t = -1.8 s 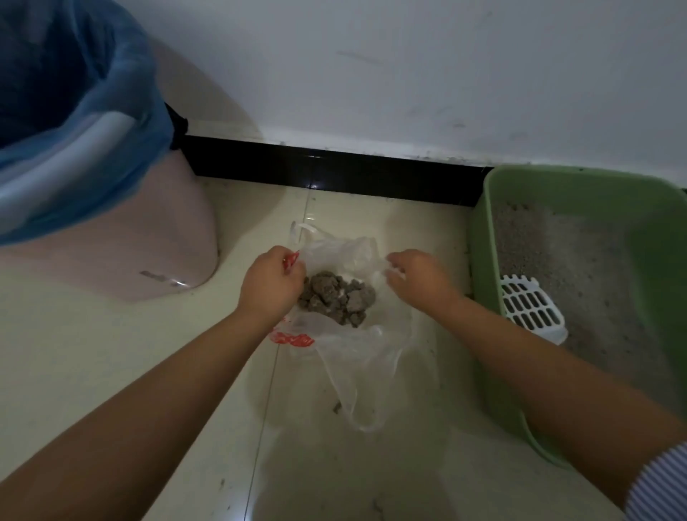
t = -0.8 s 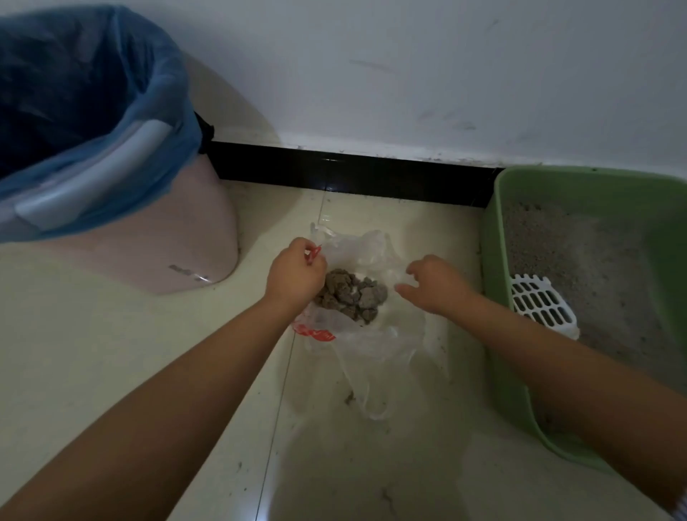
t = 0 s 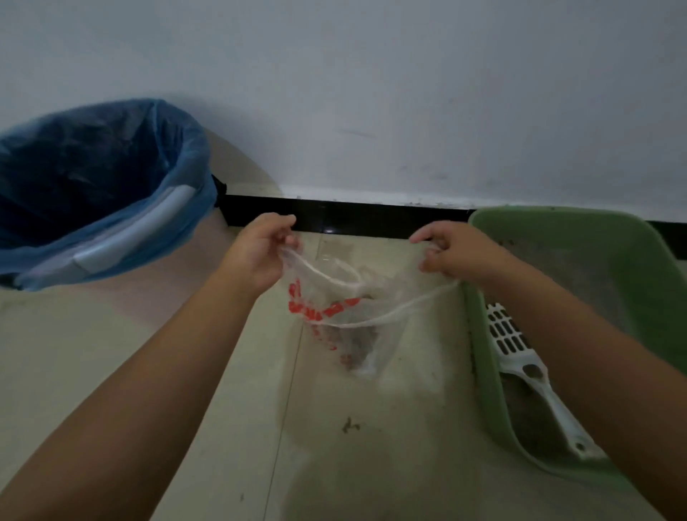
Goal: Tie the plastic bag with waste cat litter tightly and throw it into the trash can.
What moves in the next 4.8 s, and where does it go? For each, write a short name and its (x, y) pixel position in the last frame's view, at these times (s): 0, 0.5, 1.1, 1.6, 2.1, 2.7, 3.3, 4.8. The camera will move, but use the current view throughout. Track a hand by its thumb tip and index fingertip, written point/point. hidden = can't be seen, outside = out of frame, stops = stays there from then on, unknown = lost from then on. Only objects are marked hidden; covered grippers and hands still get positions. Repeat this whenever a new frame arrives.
clear plastic bag with red print and litter clumps: (352, 320) (361, 312) (390, 305) (387, 302) (393, 308) (391, 324) (393, 316) (386, 322)
left hand: (297, 219)/(278, 227) (299, 198)/(308, 220) (344, 249)/(308, 224) (366, 234)/(375, 244) (362, 247)/(365, 253) (384, 247)/(398, 274) (381, 257)/(382, 250) (316, 267)/(329, 280)
right hand: (418, 266)/(406, 244) (461, 198)/(445, 177) (453, 203)/(448, 195) (422, 257)/(407, 260) (423, 245)/(405, 267) (397, 298)/(397, 310) (411, 277)/(402, 249) (440, 261)/(448, 271)

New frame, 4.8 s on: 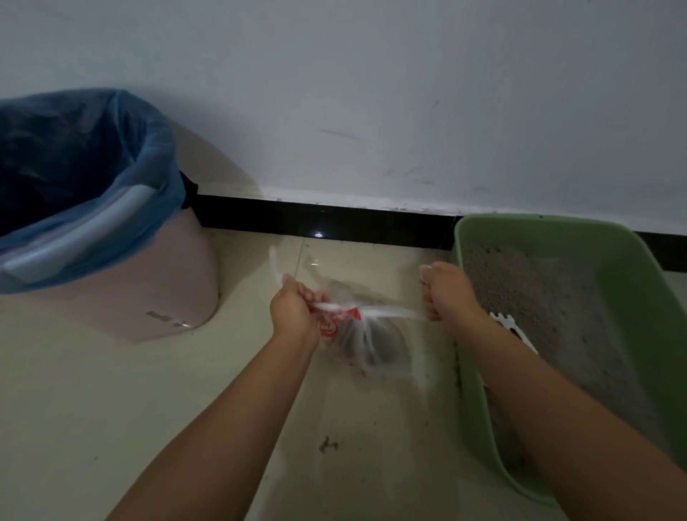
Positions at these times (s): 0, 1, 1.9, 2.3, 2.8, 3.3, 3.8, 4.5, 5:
clear plastic bag with red print and litter clumps: (365, 335) (362, 344) (360, 340) (366, 350) (358, 350) (364, 350) (362, 359) (357, 367) (356, 373)
left hand: (293, 275)/(305, 290) (360, 294)/(363, 319) (351, 333)/(354, 327) (344, 308)/(354, 311) (324, 326)/(338, 317) (345, 316)/(342, 309) (328, 322)/(335, 327) (334, 330)/(329, 335) (310, 381)/(296, 387)
right hand: (423, 271)/(430, 282) (398, 307)/(384, 276) (392, 374)/(406, 372) (373, 323)/(378, 341) (373, 329)/(372, 336) (379, 337)/(382, 350) (382, 363)/(392, 375) (361, 342)/(368, 351) (376, 370)/(364, 368)

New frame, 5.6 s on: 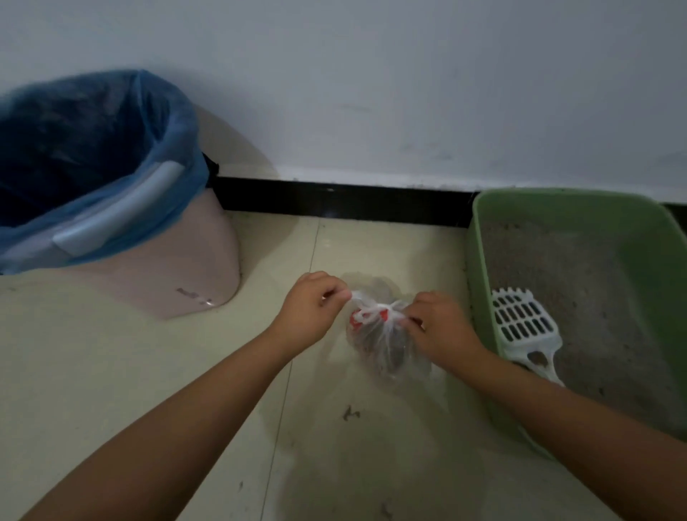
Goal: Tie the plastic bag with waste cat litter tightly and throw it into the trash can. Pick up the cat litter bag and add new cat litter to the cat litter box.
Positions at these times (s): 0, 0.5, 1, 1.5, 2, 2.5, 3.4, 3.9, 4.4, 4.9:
clear plastic bag with red print and litter clumps: (383, 335) (241, 84) (73, 183) (99, 226) stops
left hand: (349, 281)/(349, 295) outside outside/(13, 95) outside unknown
right hand: (397, 331)/(408, 339) outside (49, 152)/(108, 170) (99, 189)/(156, 215) unknown

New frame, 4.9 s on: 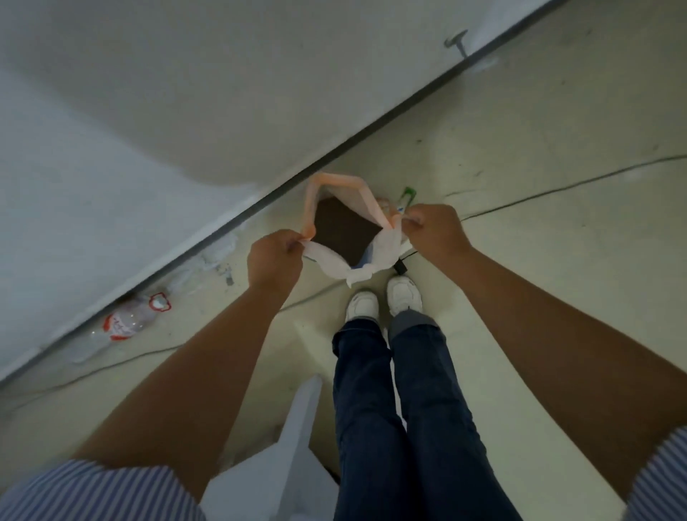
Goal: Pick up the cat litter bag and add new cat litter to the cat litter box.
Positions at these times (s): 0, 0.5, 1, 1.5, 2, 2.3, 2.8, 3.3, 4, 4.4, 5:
orange, white and blue cat litter bag: (350, 228) (542, 337) outside outside outside outside outside outside outside outside outside
left hand: (291, 236)/(298, 234) outside/(667, 364) outside outside outside outside outside outside outside outside outside
right hand: (410, 215)/(417, 237) outside outside outside outside outside outside outside outside outside outside

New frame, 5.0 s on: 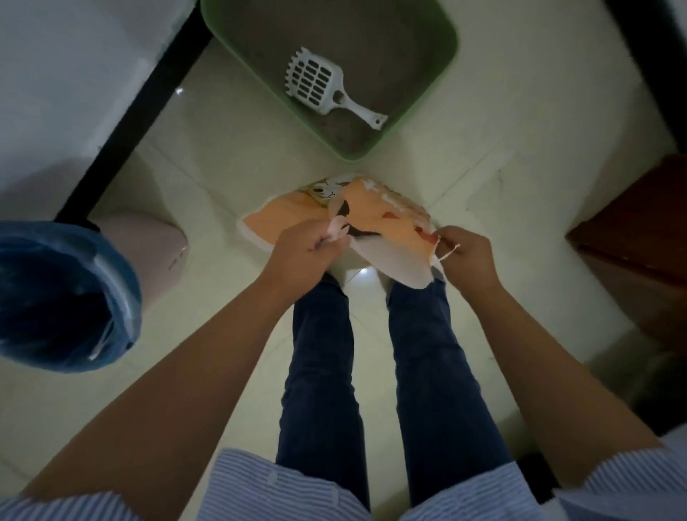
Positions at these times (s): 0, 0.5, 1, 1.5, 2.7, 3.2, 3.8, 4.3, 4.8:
orange, white and blue cat litter bag: (360, 223) (330, 195) (337, 187) (344, 186) (327, 222) (377, 163) (481, 92) (500, 80) (541, 83)
left hand: (341, 235)/(329, 253) (266, 249)/(251, 189) (264, 214)/(269, 205) (306, 205)/(309, 185) (396, 248)/(372, 250) (363, 149)/(382, 133) (420, 78)/(452, 52) (458, 6)/(465, 5) (480, 24)/(479, 18)
right hand: (438, 248)/(423, 241) (327, 222)/(326, 232) (311, 206)/(315, 218) (388, 187)/(385, 175) (421, 248)/(425, 232) (458, 238)/(458, 231) (556, 171)/(561, 158) (584, 161)/(579, 167) (640, 161)/(631, 173)

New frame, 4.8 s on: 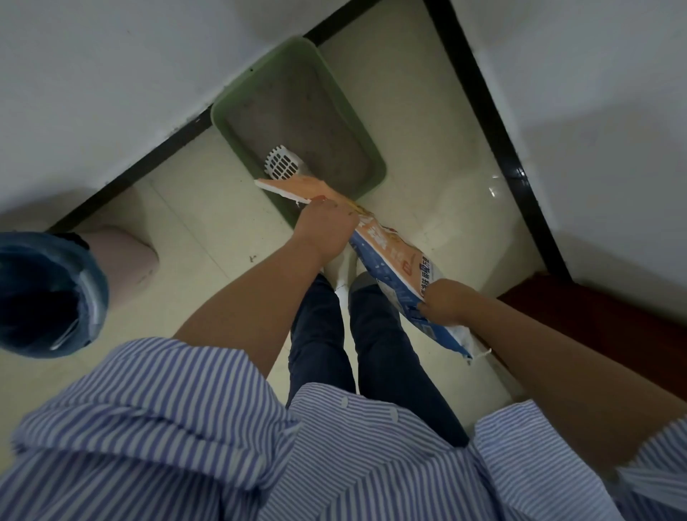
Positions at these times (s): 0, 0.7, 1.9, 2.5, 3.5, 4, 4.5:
orange, white and blue cat litter bag: (376, 247) (365, 235) (384, 233) (367, 219) (314, 237) (351, 232) (369, 242)
left hand: (339, 217)/(348, 207) (326, 203)/(335, 189) (335, 198)/(344, 187) (322, 195)/(332, 183) (331, 260)/(337, 255) (329, 268)/(329, 264) (370, 260)/(368, 274)
right hand: (421, 300)/(427, 302) (412, 283)/(421, 281) (430, 278)/(437, 274) (422, 270)/(431, 273) (421, 290)/(420, 291) (382, 236)/(372, 223) (406, 244)/(391, 232)

